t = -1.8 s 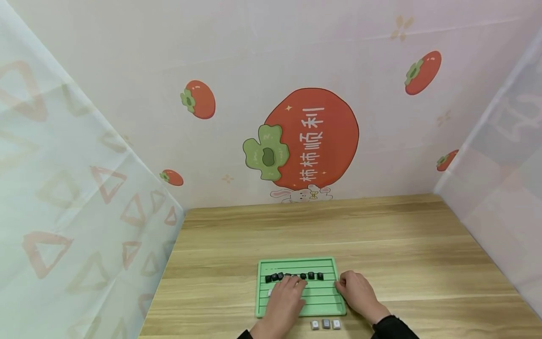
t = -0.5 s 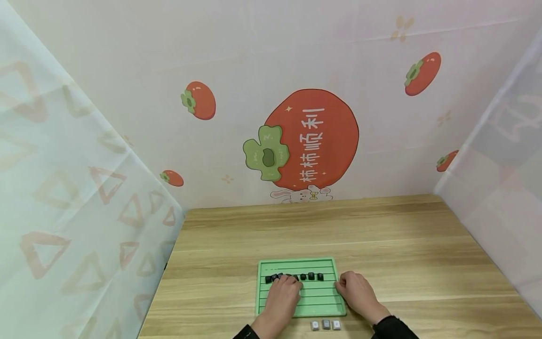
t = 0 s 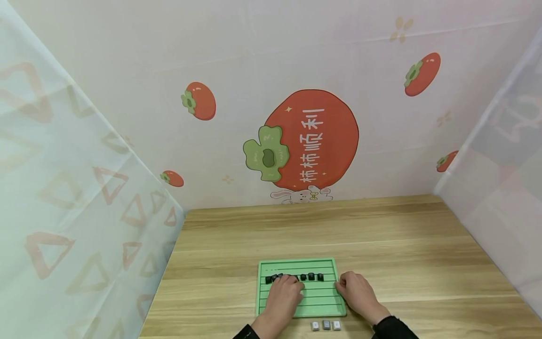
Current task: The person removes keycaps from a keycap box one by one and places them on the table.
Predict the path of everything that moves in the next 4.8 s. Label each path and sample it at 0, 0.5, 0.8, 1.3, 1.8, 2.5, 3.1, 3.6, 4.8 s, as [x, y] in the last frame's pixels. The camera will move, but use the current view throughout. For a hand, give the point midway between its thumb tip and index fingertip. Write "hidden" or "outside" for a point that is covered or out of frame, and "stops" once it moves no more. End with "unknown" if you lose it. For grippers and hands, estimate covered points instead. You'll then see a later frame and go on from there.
white keycap: hidden [304, 296] [306, 301] [308, 310] [309, 317] [309, 322] stops
left hand: [300, 295] [302, 298] [305, 303] [307, 313] [308, 322] [307, 325] [308, 328] [309, 329] [310, 323]

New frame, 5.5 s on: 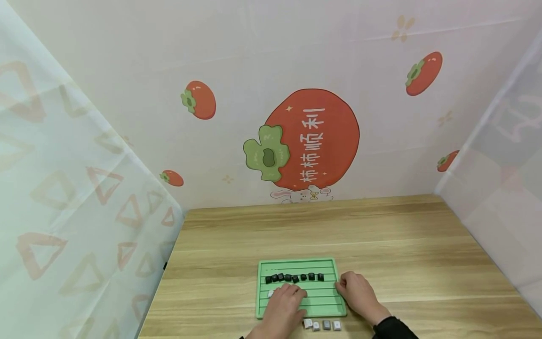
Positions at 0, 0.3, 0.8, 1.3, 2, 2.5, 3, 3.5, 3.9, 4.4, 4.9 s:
left hand: [302, 305] [299, 300] [295, 299] [292, 300] [286, 297] [288, 296] [294, 300] [296, 307] [297, 314] [298, 322] [297, 325]

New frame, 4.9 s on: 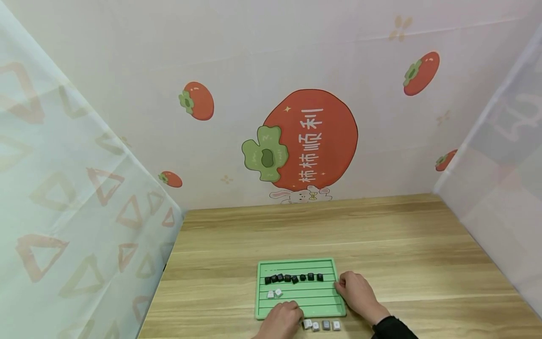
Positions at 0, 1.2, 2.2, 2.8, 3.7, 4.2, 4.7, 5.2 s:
left hand: [297, 326] [297, 327] [295, 316] [287, 302] [279, 298] stops

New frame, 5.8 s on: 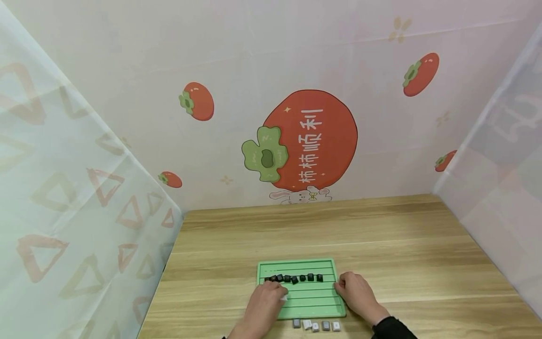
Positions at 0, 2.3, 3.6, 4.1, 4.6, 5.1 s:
white keycap: [285, 298] [287, 325] stops
left hand: [282, 299] [286, 329] [286, 328] [287, 325] [283, 313] [274, 301]

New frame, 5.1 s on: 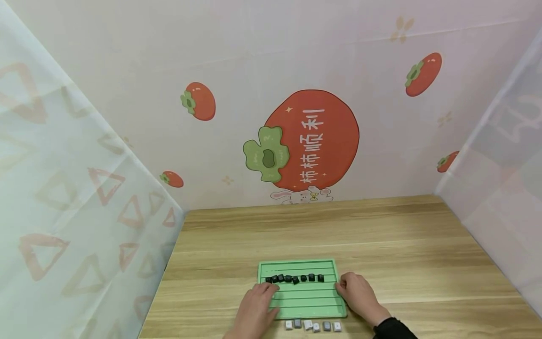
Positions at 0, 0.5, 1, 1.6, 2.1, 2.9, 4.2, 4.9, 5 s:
white keycap: [271, 295] [271, 295] [272, 295] [272, 295] [271, 295] [271, 298] [281, 325] stops
left hand: [275, 300] [269, 299] [270, 298] [270, 296] [269, 297] [269, 301] [279, 332] stops

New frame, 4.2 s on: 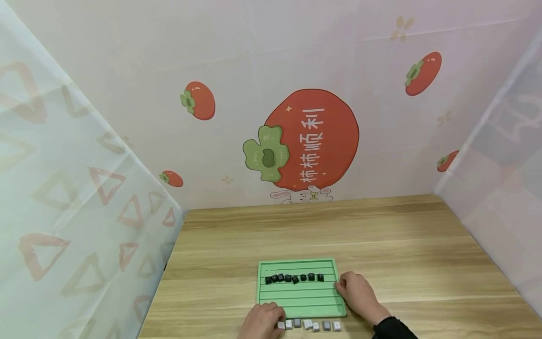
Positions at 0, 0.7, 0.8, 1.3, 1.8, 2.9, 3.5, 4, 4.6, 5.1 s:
left hand: [279, 331] [278, 331] [278, 331] [277, 329] [278, 329] [289, 312] [298, 297] [306, 288] [315, 282] [320, 279]

